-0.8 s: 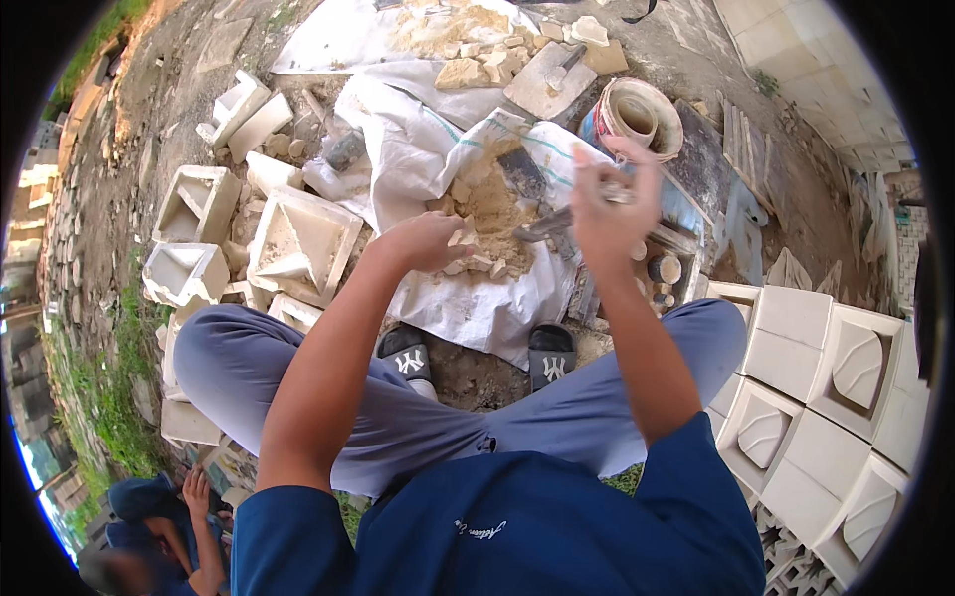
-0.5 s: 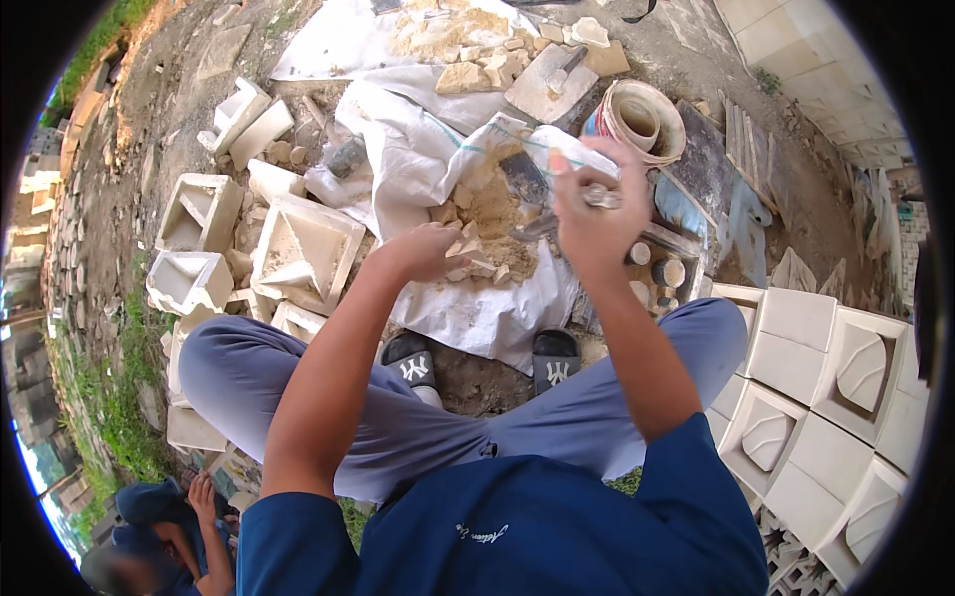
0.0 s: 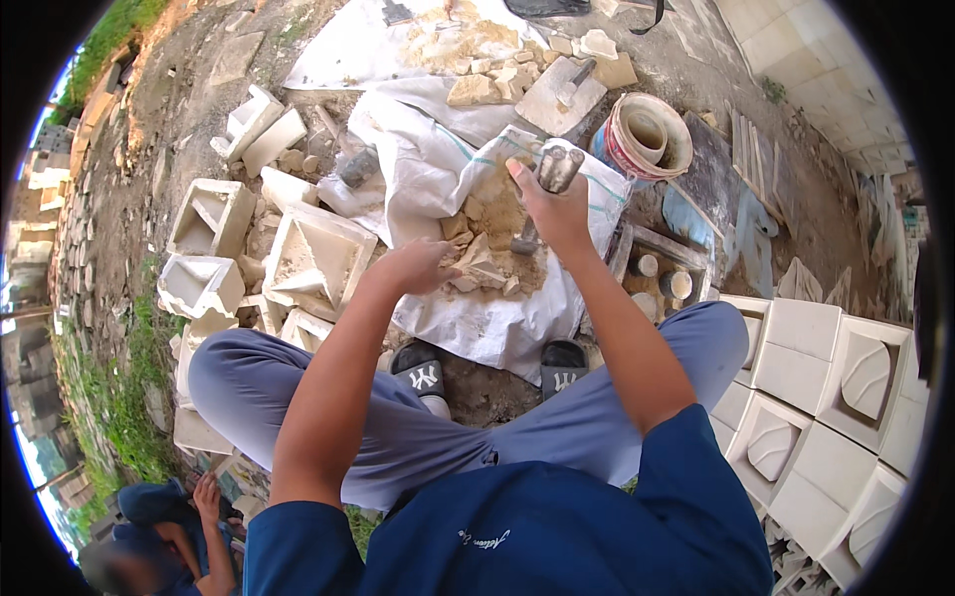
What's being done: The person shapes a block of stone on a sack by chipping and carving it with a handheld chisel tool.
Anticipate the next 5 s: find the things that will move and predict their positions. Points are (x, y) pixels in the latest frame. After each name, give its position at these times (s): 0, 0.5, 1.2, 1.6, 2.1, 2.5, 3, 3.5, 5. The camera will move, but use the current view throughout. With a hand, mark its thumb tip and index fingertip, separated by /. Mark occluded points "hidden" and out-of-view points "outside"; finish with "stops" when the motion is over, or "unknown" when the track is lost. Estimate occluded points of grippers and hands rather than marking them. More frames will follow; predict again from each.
metal chisel tool: (545, 191) (527, 164) (491, 163) (505, 166) (505, 170) (508, 163) (511, 155) (516, 156) (516, 163)
left hand: (459, 274)/(451, 254) (449, 273)/(438, 251) (434, 264)/(424, 242) (443, 258)/(432, 234) (446, 254)/(434, 232) stops
right hand: (515, 168)/(529, 195) (484, 142)/(501, 169) (464, 141)/(480, 163) (479, 145)/(490, 149) (477, 147)/(487, 157) (481, 142)/(497, 160) (481, 131)/(492, 146) (481, 137)/(492, 139) (492, 139)/(501, 148)

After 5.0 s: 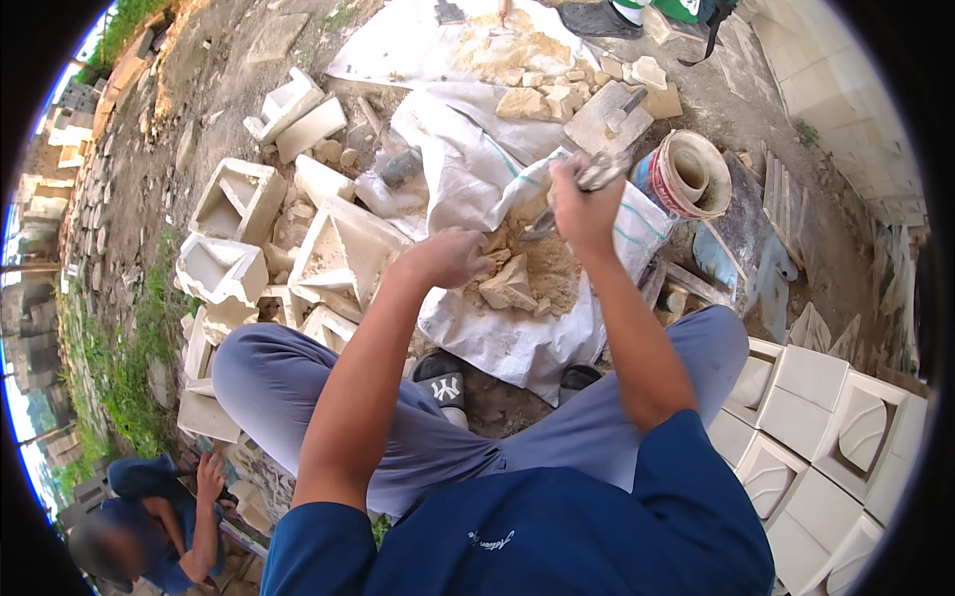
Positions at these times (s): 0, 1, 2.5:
metal chisel tool: (577, 191) (572, 193) (481, 216)
left hand: (494, 267)/(482, 244) (576, 211)/(568, 191) (511, 177)/(506, 210)
right hand: (557, 163)/(564, 173) (589, 207)/(581, 190) (588, 238)/(588, 209)

